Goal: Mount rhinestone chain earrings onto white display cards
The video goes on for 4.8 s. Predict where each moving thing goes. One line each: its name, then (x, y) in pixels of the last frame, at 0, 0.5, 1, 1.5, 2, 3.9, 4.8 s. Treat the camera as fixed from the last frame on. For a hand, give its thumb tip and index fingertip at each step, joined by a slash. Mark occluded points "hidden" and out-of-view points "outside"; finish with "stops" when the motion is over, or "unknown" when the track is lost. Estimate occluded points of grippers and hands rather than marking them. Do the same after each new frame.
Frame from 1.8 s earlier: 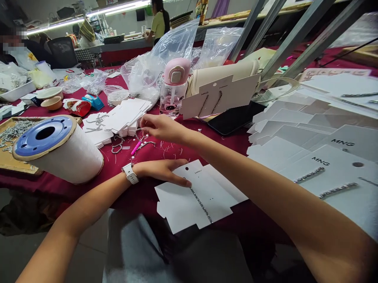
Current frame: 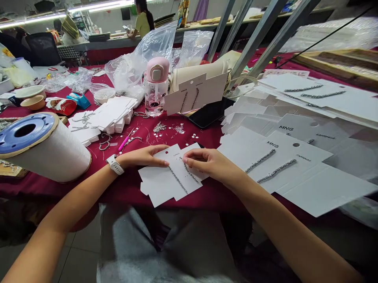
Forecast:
white earring display card: (171, 175) (172, 174) (172, 174) (174, 175) (178, 167) (178, 143) (174, 174)
rhinestone chain earring: (191, 173) (189, 172) (191, 173) (189, 172) (188, 169) (180, 148) hidden
left hand: (170, 165)/(175, 149) (171, 165)/(176, 151) (171, 165)/(176, 153) (171, 164)/(176, 150) (172, 160)/(173, 148) (170, 135)/(168, 132) (173, 201)/(171, 181)
right hand: (181, 159)/(182, 163) (180, 158)/(179, 161) (182, 160)/(182, 164) (181, 153)/(185, 152) (177, 153)/(178, 145) (181, 135)/(185, 134) (183, 203)/(177, 182)

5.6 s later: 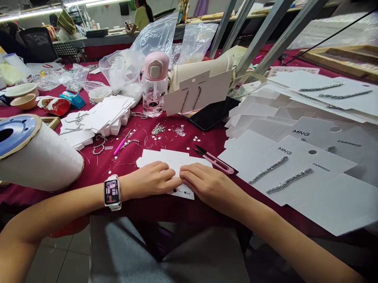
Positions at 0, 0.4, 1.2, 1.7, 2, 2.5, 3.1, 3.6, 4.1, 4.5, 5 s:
left hand: (178, 188)/(174, 182) (168, 188)/(174, 183) (166, 187)/(173, 182) (165, 187)/(173, 184) (165, 187)/(173, 185) (166, 185)/(172, 184) (165, 186)/(174, 181) stops
right hand: (186, 177)/(181, 179) (177, 173)/(173, 166) (155, 129)/(154, 131) (159, 128)/(155, 130) (160, 137)/(160, 138) (161, 131)/(157, 132) (173, 161)/(170, 163) (174, 166)/(173, 175) (174, 168)/(174, 178) (170, 172)/(173, 179) (168, 174)/(172, 180)

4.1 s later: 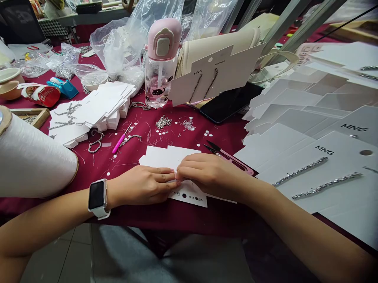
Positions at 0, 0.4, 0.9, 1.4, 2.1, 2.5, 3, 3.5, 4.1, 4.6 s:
white earring display card: (186, 175) (185, 174) (185, 175) (186, 175) (186, 175) (186, 175) (187, 175) (187, 175) (174, 168) (173, 165)
left hand: (171, 194)/(181, 186) (171, 193)/(179, 187) (169, 194)/(181, 191) (171, 194)/(181, 191) (169, 193)/(182, 189) (170, 193)/(181, 189) (170, 193)/(182, 190) (172, 193)/(180, 187) (167, 185)/(164, 177) (167, 191)/(181, 179)
right hand: (184, 171)/(183, 182) (180, 177)/(182, 184) (177, 179)/(181, 185) (176, 178)/(180, 184) (180, 176)/(177, 177) (180, 177)/(178, 178) (180, 178)/(177, 180) (179, 150)/(173, 147) (163, 125)/(162, 126) (170, 125)/(165, 124)

